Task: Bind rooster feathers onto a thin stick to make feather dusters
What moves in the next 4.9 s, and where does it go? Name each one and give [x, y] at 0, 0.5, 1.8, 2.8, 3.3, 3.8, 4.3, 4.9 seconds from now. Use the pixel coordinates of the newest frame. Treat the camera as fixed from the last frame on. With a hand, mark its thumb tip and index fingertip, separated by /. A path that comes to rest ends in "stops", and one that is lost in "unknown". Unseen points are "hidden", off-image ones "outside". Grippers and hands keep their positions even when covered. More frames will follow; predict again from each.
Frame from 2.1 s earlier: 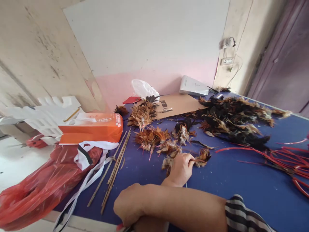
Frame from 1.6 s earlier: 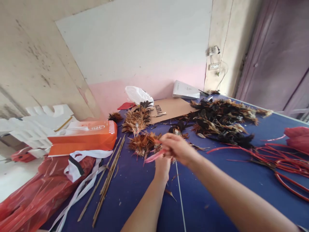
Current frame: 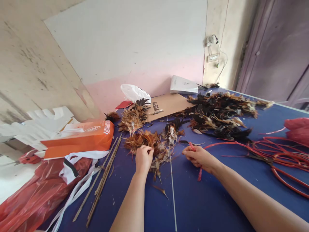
short red plastic string: [199, 168] [199, 162] [120, 149] [119, 152] stops
left hand: [151, 150]/[152, 150] [155, 145]/[154, 142] [117, 155]/[118, 155] [161, 155]/[162, 155] [147, 146]/[149, 146] [163, 157]/[163, 158] [167, 150]/[166, 152] [167, 148]/[167, 151]
right hand: [183, 151]/[186, 154] [190, 140]/[188, 145] [192, 139]/[190, 143] [188, 144]/[188, 148] [179, 155]/[176, 156] [177, 149]/[175, 151] [176, 150]/[175, 153] [175, 153]/[176, 156]

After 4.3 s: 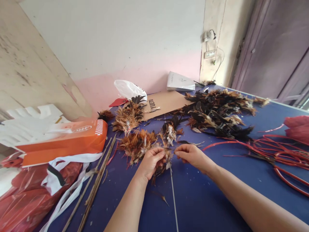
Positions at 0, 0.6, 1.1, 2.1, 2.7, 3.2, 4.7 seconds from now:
small bunch of brown feathers: [163, 161] [165, 161] [155, 150] [171, 159] [142, 141] [147, 140] [165, 155]
left hand: [166, 152]/[165, 154] [166, 150]/[166, 152] [151, 143]/[151, 144] [179, 157]/[179, 158] [140, 141]/[139, 138] [148, 143]/[149, 141] [169, 155]/[169, 155]
right hand: [176, 153]/[176, 155] [176, 155]/[176, 159] [194, 145]/[192, 142] [176, 147]/[178, 152] [179, 150]/[181, 154] [164, 158]/[166, 160] [170, 136]/[173, 141]

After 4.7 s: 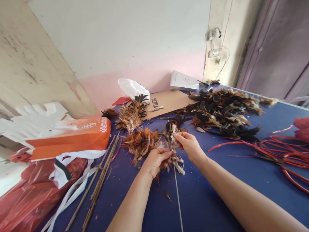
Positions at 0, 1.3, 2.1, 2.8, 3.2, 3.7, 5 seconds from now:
small bunch of brown feathers: [169, 153] [165, 141] [163, 144] [162, 147] [158, 145] [150, 139] [149, 136]
left hand: [173, 153]/[173, 154] [168, 149]/[167, 148] [169, 150]/[169, 150] [166, 147]/[165, 147] [161, 144]/[161, 145] [152, 140]/[151, 140] [150, 139]/[149, 139]
right hand: [175, 134]/[177, 139] [169, 144]/[169, 146] [168, 145]/[169, 147] [165, 148]/[168, 152] [165, 151]/[166, 150] [164, 157]/[160, 150] [174, 140]/[179, 146]

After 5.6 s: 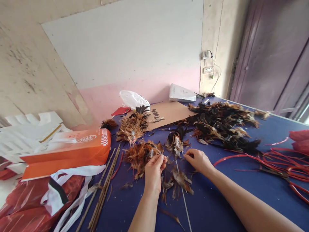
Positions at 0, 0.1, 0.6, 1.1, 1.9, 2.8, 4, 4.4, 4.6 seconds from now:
small bunch of brown feathers: [156, 152] [155, 153] [158, 155] [162, 155] [167, 156] [178, 158] [173, 156] [168, 156] [166, 156]
left hand: [163, 156]/[163, 156] [163, 156]/[163, 156] [169, 157]/[168, 157] [175, 160]/[173, 160] [177, 162]/[176, 161] [183, 163]/[183, 163] [180, 161]/[178, 161] [173, 160]/[171, 161] [173, 161]/[171, 161]
right hand: [186, 155]/[187, 159] [186, 155]/[186, 158] [186, 156]/[186, 157] [187, 157]/[186, 159] [201, 144]/[199, 144] [196, 143]/[194, 147] [189, 152]/[189, 156] [174, 147]/[180, 142] [181, 147]/[183, 140]

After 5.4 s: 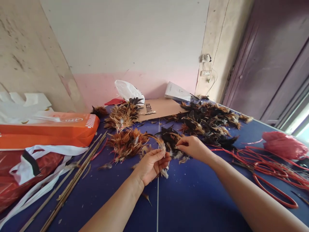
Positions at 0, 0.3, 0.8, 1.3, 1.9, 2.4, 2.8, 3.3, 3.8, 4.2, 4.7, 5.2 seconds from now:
right hand: [180, 146]/[178, 147] [185, 145]/[183, 145] [179, 147]/[177, 147] [184, 138]/[185, 138] [187, 137]/[188, 139] [183, 143]/[188, 148] [186, 143]/[187, 146] [182, 143]/[184, 143] [184, 141]/[185, 140] [180, 150]/[183, 151] [179, 150]/[186, 157] [177, 149]/[184, 151]

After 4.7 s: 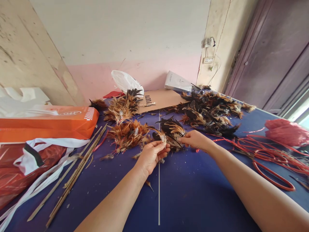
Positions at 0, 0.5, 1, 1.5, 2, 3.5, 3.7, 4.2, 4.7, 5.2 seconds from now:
left hand: [167, 144]/[166, 143] [168, 145]/[167, 144] [169, 145]/[169, 146] [171, 148]/[170, 149] [171, 148]/[170, 148] [172, 150]/[171, 149] [172, 150]/[172, 150] [169, 149]/[170, 149] [166, 147]/[167, 147] [174, 152]/[174, 154]
right hand: [179, 140]/[187, 146] [178, 138]/[184, 141] [170, 144]/[172, 146] [170, 145]/[174, 147] [171, 145]/[173, 146] [176, 142]/[176, 142] [179, 146]/[172, 137] [176, 139]/[178, 141] [177, 138]/[180, 137] [171, 146]/[172, 147]

